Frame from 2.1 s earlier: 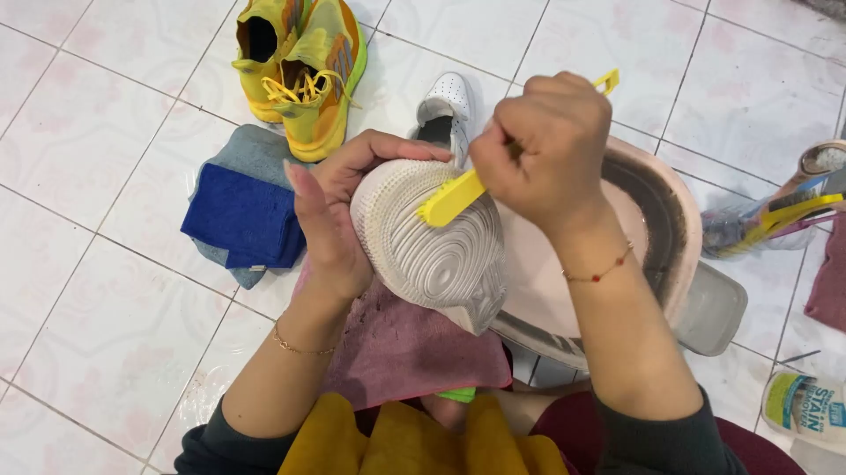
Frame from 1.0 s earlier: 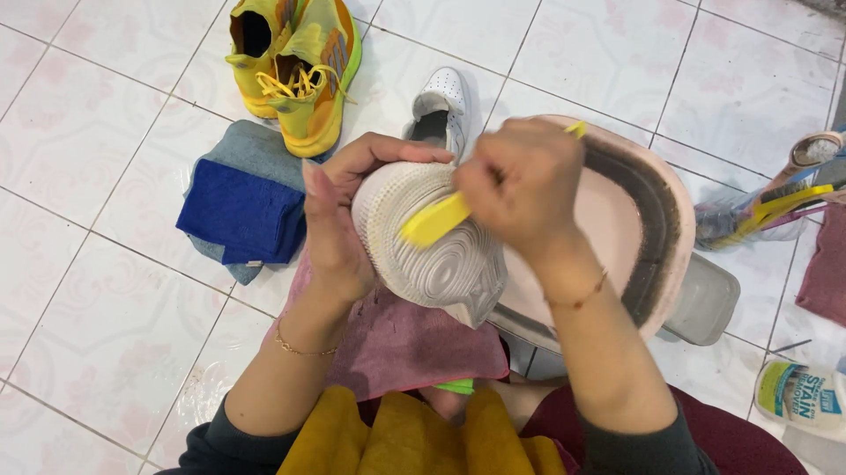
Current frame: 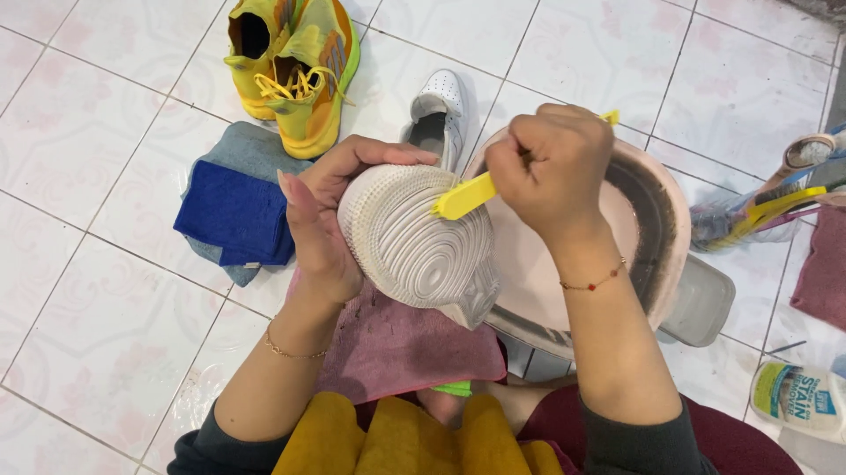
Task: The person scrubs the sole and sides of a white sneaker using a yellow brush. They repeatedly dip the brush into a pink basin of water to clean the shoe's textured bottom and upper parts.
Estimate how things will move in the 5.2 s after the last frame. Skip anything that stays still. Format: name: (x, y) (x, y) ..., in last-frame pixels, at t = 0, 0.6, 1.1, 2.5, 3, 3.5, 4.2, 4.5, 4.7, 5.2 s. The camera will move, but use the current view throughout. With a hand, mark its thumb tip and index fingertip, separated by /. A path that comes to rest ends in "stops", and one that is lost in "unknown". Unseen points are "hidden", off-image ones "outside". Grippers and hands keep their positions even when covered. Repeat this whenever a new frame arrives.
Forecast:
white sneaker: (419, 241) (423, 243) (416, 245) (405, 268) (395, 256) (394, 242) (413, 242) (411, 240) (410, 247) (406, 245)
yellow scrub brush: (477, 191) (466, 208) (463, 227) (466, 237) (473, 248) (474, 286) (701, 316) (720, 290) (570, 272) (450, 236)
left hand: (272, 185)/(405, 163) (289, 180)/(407, 163) (289, 201)/(396, 175) (287, 250)/(398, 208) (246, 217)/(359, 188) (254, 190)/(356, 167) (327, 208)/(370, 161) (329, 198)/(369, 164) (328, 212)/(369, 169) (346, 217)/(392, 175)
right hand: (509, 133)/(517, 172) (496, 164)/(492, 191) (491, 200)/(499, 232) (499, 202)/(493, 254) (503, 222)/(500, 265) (499, 262)/(502, 296) (710, 324)/(725, 334) (727, 299)/(737, 306) (567, 275)/(570, 284) (445, 242)/(463, 257)

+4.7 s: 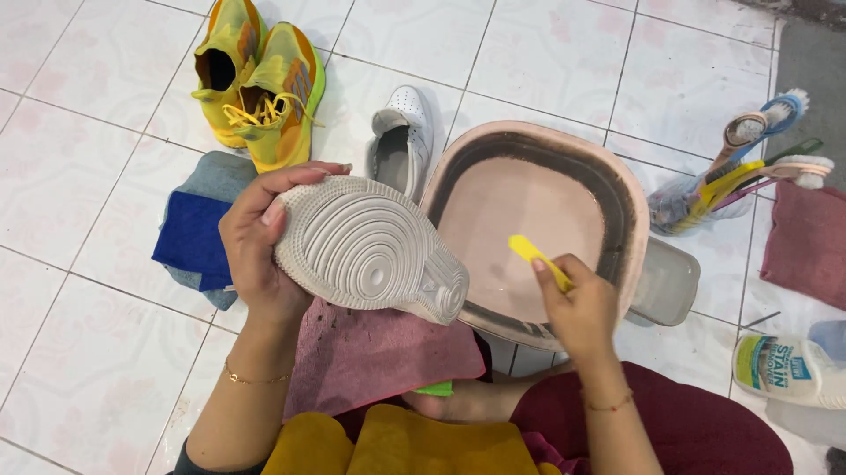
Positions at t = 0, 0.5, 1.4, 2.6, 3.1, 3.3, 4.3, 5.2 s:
white sneaker: (366, 248) (361, 246) (359, 252) (360, 249) (363, 251) (368, 251) (378, 254) (386, 252)
yellow scrub brush: (541, 263) (410, 235) (437, 259) (370, 255) (380, 259) (427, 204) (415, 236) (429, 218)
left hand: (281, 220)/(321, 177) (298, 224)/(343, 181) (274, 216)/(331, 184) (284, 213)/(340, 179) (305, 208)/(355, 174) (298, 213)/(349, 180) (325, 207)/(373, 173) (326, 203)/(377, 172)
right hand: (538, 266)/(542, 274) (404, 241)/(426, 255) (427, 266)/(452, 274) (378, 206)/(394, 224) (403, 192)/(419, 212) (448, 157)/(460, 184) (434, 184)/(452, 213) (453, 171)/(468, 201)

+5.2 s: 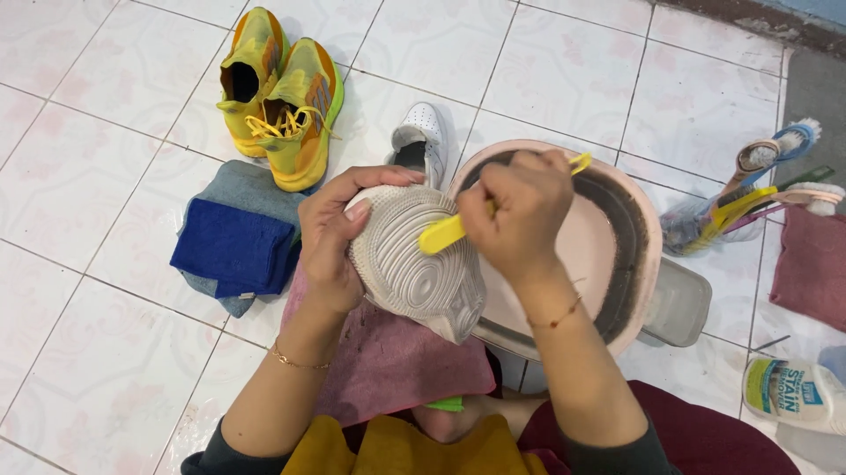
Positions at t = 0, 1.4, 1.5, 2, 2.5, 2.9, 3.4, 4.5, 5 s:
white sneaker: (416, 260) (413, 257) (413, 257) (404, 254) (409, 255) (402, 253) (410, 248) (408, 242) (411, 240)
yellow scrub brush: (452, 230) (397, 275) (461, 209) (417, 267) (444, 238) (414, 268) (424, 236) (445, 197) (428, 234)
left hand: (363, 211)/(408, 183) (359, 210)/(408, 181) (350, 210)/(397, 182) (348, 210)/(396, 180) (350, 207)/(397, 179) (347, 208)/(395, 176) (357, 189)/(410, 162) (347, 175)/(398, 151) (355, 170)/(403, 149)
right hand: (478, 185)/(492, 214) (426, 207)/(444, 231) (485, 166)/(501, 194) (431, 219)/(453, 245) (463, 195)/(480, 226) (427, 221)/(448, 248) (441, 185)/(461, 206) (465, 146)/(481, 172) (445, 189)/(460, 211)

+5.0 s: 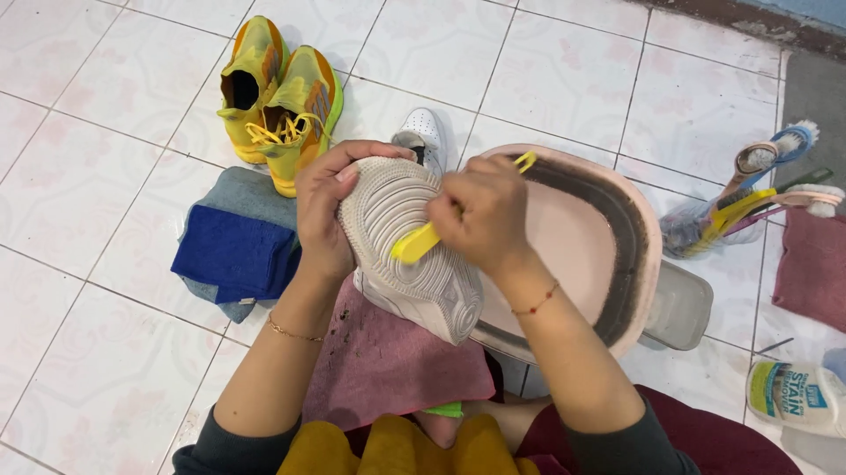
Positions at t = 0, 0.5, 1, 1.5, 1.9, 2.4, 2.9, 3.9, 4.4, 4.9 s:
yellow scrub brush: (426, 237) (410, 256) (441, 217) (428, 238) (448, 225) (428, 237) (413, 254) (450, 239) (435, 249) (451, 244)
left hand: (350, 175)/(399, 153) (355, 178)/(405, 154) (350, 177)/(397, 155) (354, 179)/(400, 156) (350, 180)/(397, 157) (349, 182)/(400, 157) (348, 181)/(398, 155) (346, 190)/(392, 162) (354, 190)/(399, 160) (362, 192)/(405, 166)
right hand: (441, 193)/(457, 215) (422, 209)/(436, 229) (462, 173)/(473, 199) (443, 198)/(457, 217) (467, 182)/(483, 207) (444, 191)/(460, 213) (426, 209)/(440, 231) (470, 205)/(475, 235) (452, 211)/(462, 244) (473, 210)/(481, 246)

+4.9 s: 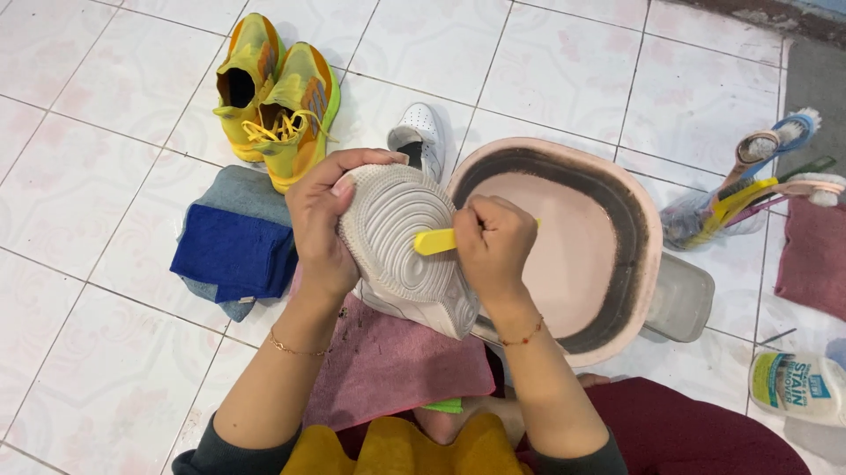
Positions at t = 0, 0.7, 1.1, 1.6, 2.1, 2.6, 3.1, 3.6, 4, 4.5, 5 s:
white sneaker: (404, 245) (386, 244) (373, 238) (388, 249) (377, 248) (383, 260) (380, 264) (389, 263) (383, 255) (378, 247) (374, 246)
yellow scrub brush: (444, 240) (435, 240) (404, 285) (411, 270) (365, 284) (397, 205) (408, 192) (373, 221) (405, 249) (383, 306) (397, 279)
left hand: (348, 190)/(393, 162) (306, 189)/(354, 161) (296, 184)/(345, 156) (325, 202)/(374, 168) (292, 212)/(371, 179) (278, 224)/(379, 179) (237, 258)/(372, 185) (253, 240)/(377, 181) (306, 205)/(363, 175) (325, 202)/(363, 160) (318, 201)/(357, 160)
right hand: (467, 205)/(475, 242) (465, 209)/(471, 247) (430, 254)/(438, 289) (441, 234)/(454, 276) (389, 237)/(408, 276) (426, 172)/(438, 214) (437, 158)/(451, 202) (399, 177)/(419, 213) (424, 212)/(438, 233) (389, 255)/(404, 266) (406, 233)/(419, 244)

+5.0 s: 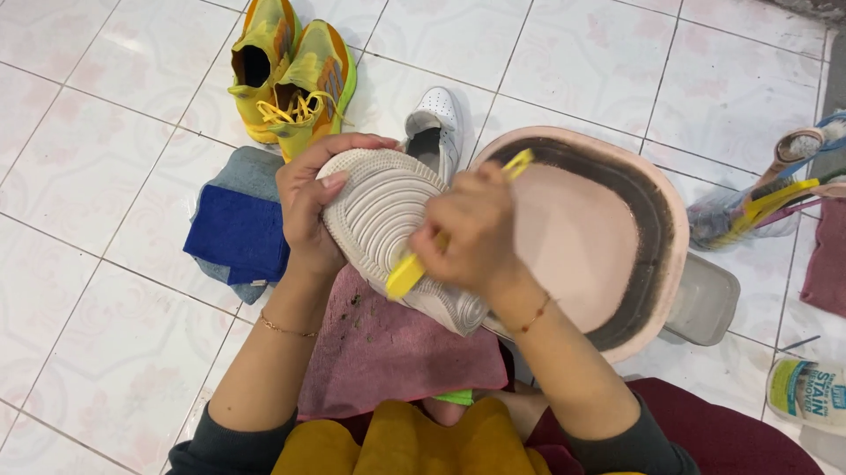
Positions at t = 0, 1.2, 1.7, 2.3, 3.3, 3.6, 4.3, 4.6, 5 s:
white sneaker: (394, 232) (383, 218) (381, 222) (381, 220) (378, 225) (377, 220) (372, 212) stops
yellow scrub brush: (414, 267) (424, 295) (463, 249) (440, 311) (487, 263) (490, 269) (461, 326) (468, 324) (498, 300)
left hand: (340, 184)/(380, 144) (303, 160)/(347, 128) (289, 163)/(334, 126) (292, 166)/(334, 132) (279, 165)/(323, 131) (279, 160)/(324, 126) (277, 152)/(318, 115) (274, 153)/(315, 118) (268, 153)/(306, 120)
right hand: (425, 221)/(438, 232) (431, 254)/(444, 260) (465, 230)/(476, 239) (449, 272)/(461, 283) (504, 237)/(513, 254) (496, 251)/(507, 270) (474, 295)/(477, 305) (487, 288)/(493, 300) (519, 275)/(520, 287)

